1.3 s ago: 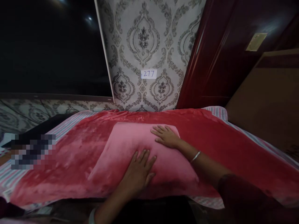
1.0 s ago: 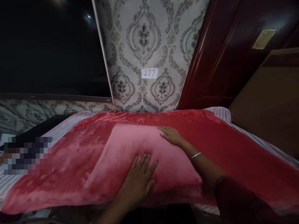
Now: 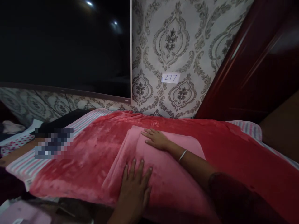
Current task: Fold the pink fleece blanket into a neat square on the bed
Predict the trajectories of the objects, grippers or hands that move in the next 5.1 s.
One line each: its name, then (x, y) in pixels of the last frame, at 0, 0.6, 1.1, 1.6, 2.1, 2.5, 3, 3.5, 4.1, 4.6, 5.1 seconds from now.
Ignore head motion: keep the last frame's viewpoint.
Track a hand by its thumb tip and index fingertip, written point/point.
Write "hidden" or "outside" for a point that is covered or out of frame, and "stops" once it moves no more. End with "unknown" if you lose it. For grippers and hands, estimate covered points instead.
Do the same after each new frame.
left hand: (145, 183)/(152, 167) (143, 183)/(148, 166) (129, 177)/(132, 162) (129, 175)/(132, 161) (197, 215)/(197, 189) (192, 207)/(202, 193) (194, 209)/(206, 194) (179, 210)/(184, 187) (180, 213)/(182, 188) (154, 195)/(156, 176) (157, 199)/(154, 176)
right hand: (145, 142)/(141, 133) (143, 137)/(141, 129) (129, 138)/(127, 132) (133, 131)/(131, 125) (177, 166)/(167, 154) (176, 143)/(172, 135) (181, 134)/(179, 128) (161, 167)/(152, 155) (164, 138)/(161, 132) (144, 163)/(137, 152) (142, 139)/(140, 131)

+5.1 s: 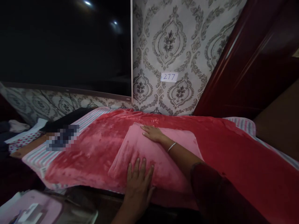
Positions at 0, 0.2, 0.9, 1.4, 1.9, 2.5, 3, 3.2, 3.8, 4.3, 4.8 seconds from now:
left hand: (156, 184)/(154, 165) (154, 183)/(154, 165) (129, 171)/(132, 160) (128, 169)/(132, 158) (133, 167)/(135, 156) (203, 203)/(204, 183) (198, 201)/(205, 186) (198, 201)/(203, 186) (159, 168)/(156, 151) (127, 156)/(123, 145) (129, 156)/(124, 146)
right hand: (142, 134)/(141, 127) (142, 132)/(142, 126) (128, 149)/(124, 141) (129, 130)/(128, 125) (164, 145)/(160, 135) (173, 139)/(170, 131) (177, 131)/(176, 126) (177, 141)/(175, 132) (175, 170)/(169, 156) (218, 182)/(216, 167) (207, 175)/(209, 161)

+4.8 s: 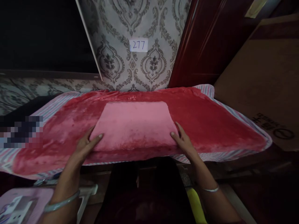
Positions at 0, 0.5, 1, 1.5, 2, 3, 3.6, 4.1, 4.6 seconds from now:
left hand: (102, 133)/(99, 127) (100, 135)/(98, 130) (97, 137)/(97, 132) (97, 134)/(96, 131) (95, 134)/(94, 130) (94, 144)/(89, 129) (85, 130)/(87, 124) (72, 72)/(77, 78) (107, 103)/(105, 103)
right hand: (171, 132)/(175, 122) (172, 133)/(174, 124) (173, 133)/(173, 127) (172, 132)/(171, 126) (172, 132)/(171, 124) (173, 146)/(171, 131) (177, 129)/(174, 122) (187, 71)/(181, 82) (155, 101)/(159, 98)

